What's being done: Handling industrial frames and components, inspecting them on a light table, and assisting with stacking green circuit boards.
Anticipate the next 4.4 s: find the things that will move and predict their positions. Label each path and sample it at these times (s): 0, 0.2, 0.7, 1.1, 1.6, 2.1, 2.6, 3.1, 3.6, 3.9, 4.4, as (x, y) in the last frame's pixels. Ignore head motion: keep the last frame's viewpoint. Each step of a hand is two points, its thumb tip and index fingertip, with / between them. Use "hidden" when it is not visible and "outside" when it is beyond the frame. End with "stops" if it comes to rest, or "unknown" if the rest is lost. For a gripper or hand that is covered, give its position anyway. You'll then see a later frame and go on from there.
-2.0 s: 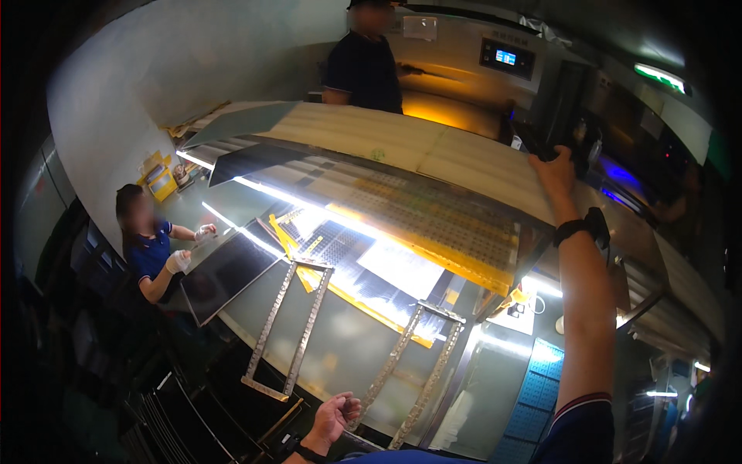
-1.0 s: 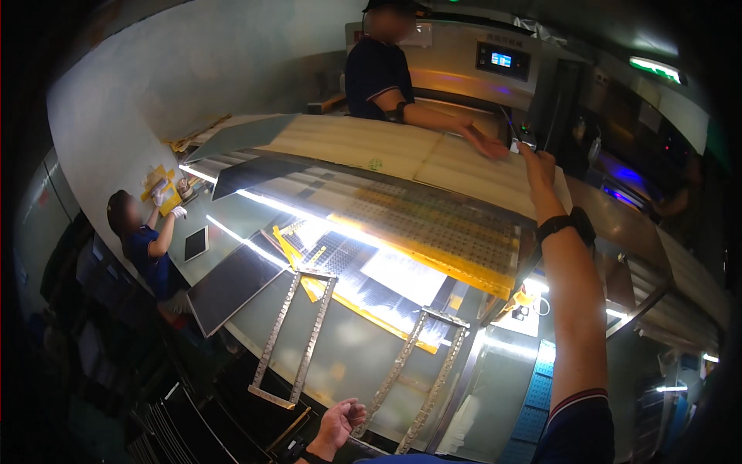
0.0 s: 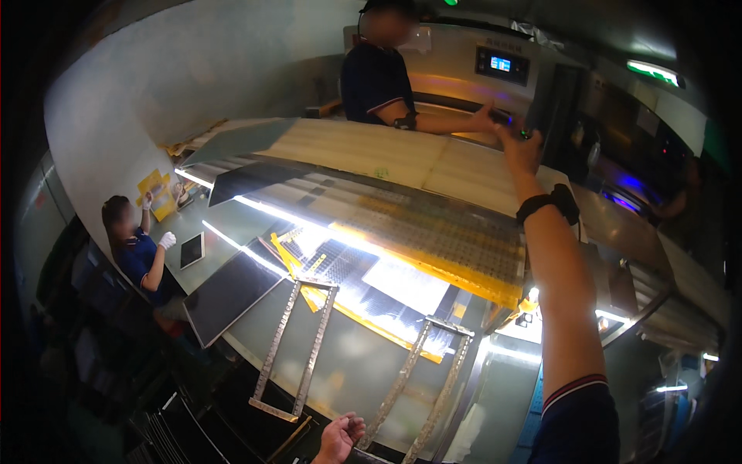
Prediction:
left hand: (345, 420)/(353, 414) (346, 417)/(354, 411) (359, 412)/(368, 407) (362, 417)/(370, 412) (368, 415)/(374, 409) (371, 414)/(377, 407) (369, 413)/(377, 410) (368, 420)/(374, 415) (369, 440)/(358, 431) (371, 439)/(358, 425) (371, 439)/(362, 426)
right hand: (503, 129)/(534, 127) (515, 155)/(531, 146) (555, 165)/(565, 152) (535, 190)/(544, 180) (536, 192)/(547, 184) (534, 192)/(546, 187) (531, 190)/(542, 184) (538, 188)/(546, 181) stops

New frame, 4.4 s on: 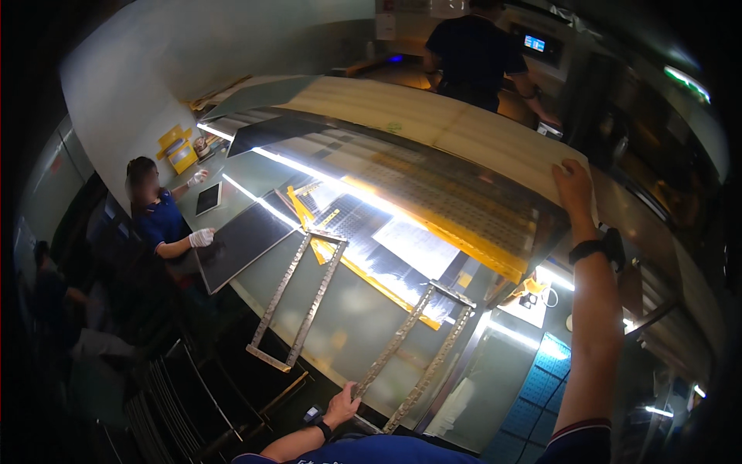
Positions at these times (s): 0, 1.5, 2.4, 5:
right hand: (556, 167)/(565, 162) (553, 168)/(563, 164) (557, 170)/(567, 165) (587, 168)/(588, 163)

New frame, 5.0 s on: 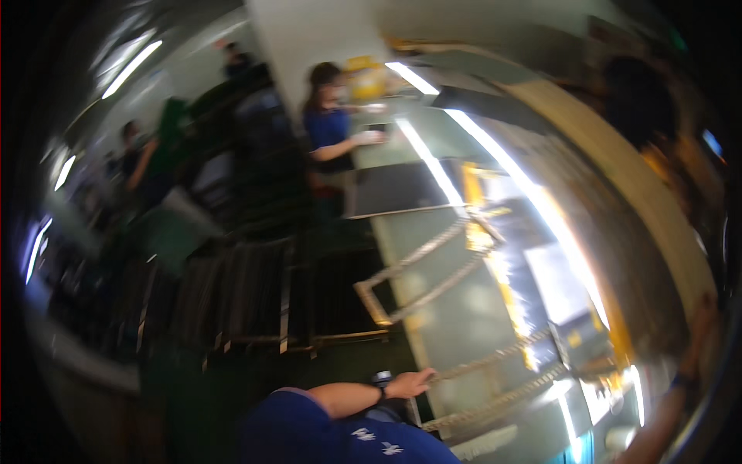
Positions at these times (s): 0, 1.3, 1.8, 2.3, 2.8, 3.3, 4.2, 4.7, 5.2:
left hand: (422, 389)/(428, 373) (417, 390)/(423, 374) (384, 394)/(380, 376) outside outside outside (112, 399)/(113, 399) (114, 353)/(115, 352) (116, 303)/(117, 301)

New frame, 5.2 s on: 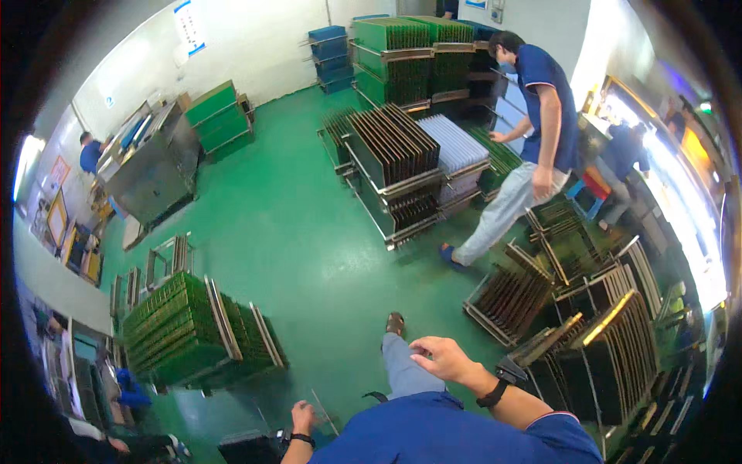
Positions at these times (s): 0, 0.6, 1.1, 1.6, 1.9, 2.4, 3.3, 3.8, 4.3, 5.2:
left hand: (318, 404)/(316, 398) (317, 282)/(317, 281) (327, 213)/(328, 214) (346, 213)/(347, 215) (350, 211)/(351, 213) (352, 193)/(353, 195) (377, 202)/(377, 205) (404, 235)/(402, 235) (435, 288)/(432, 286) (374, 267)/(375, 268)
right hand: (424, 356)/(423, 346) (406, 195)/(408, 191) (416, 161)/(420, 160) (441, 153)/(444, 152) (447, 146)/(450, 145) (460, 139)/(465, 135) (402, 223)/(409, 222) (323, 334)/(323, 337) (285, 398)/(282, 412) (371, 364)/(393, 375)

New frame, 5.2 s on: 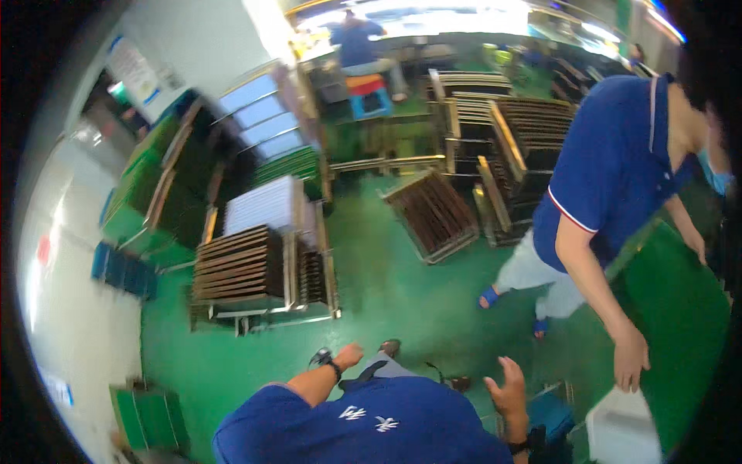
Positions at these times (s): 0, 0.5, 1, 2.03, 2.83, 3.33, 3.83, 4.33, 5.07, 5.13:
left hand: (354, 360)/(355, 359) (335, 330)/(332, 331) (363, 311)/(362, 312) (382, 300)/(385, 301) (427, 276)/(427, 279) (524, 145)/(564, 138) (536, 202)/(560, 174) (483, 300)/(491, 296) (572, 140)/(572, 127) (596, 172)/(604, 141)
right hand: (485, 381)/(500, 359) (419, 366)/(440, 349) (425, 368)/(447, 355) (464, 385)/(486, 377) (498, 385)/(500, 380) (522, 375)/(517, 367) unknown

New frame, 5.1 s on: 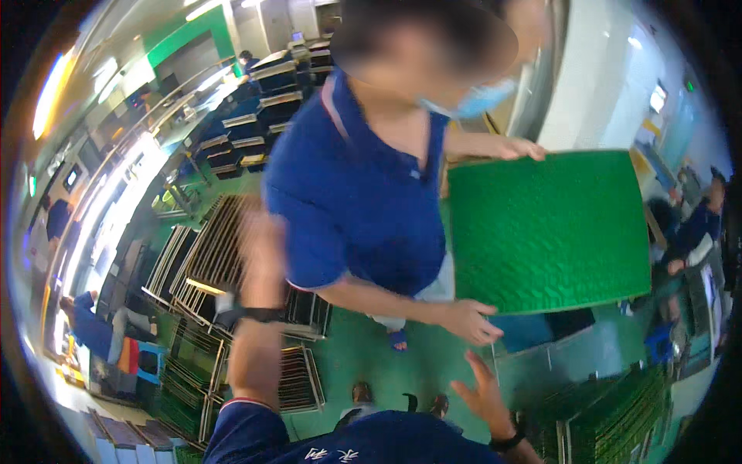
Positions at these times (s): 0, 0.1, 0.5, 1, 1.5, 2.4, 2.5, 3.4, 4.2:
left hand: (286, 227)/(274, 209) (334, 234)/(310, 190) (327, 299)/(333, 292) (441, 186)/(449, 145) (433, 191)/(450, 185) (438, 166)/(441, 170) (443, 169)/(445, 173) (492, 362)/(492, 368) outside
right hand: (454, 387)/(469, 358) (451, 384)/(466, 359) (392, 354)/(398, 328) (412, 336)/(424, 312) (424, 279)/(444, 276) (458, 199)/(473, 202) (458, 202)/(473, 207) (391, 365)/(383, 384) (266, 415)/(264, 413)

